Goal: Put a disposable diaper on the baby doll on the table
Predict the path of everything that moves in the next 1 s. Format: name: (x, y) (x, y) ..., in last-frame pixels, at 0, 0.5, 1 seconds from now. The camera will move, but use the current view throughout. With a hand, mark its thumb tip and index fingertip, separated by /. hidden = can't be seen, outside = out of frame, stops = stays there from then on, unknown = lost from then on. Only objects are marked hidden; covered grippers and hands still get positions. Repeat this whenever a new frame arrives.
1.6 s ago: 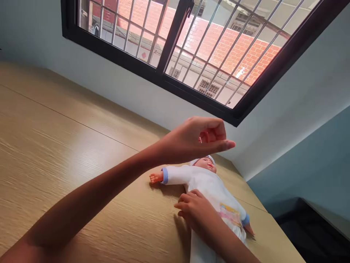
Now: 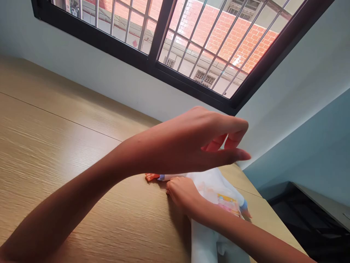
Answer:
thin pale thread: hidden (172, 183) (250, 194)
left hand: (251, 158)/(222, 160) (237, 157)/(214, 159) (267, 213)/(245, 214)
right hand: (163, 190)/(173, 198) (179, 178)/(182, 186) (252, 192)/(251, 199)

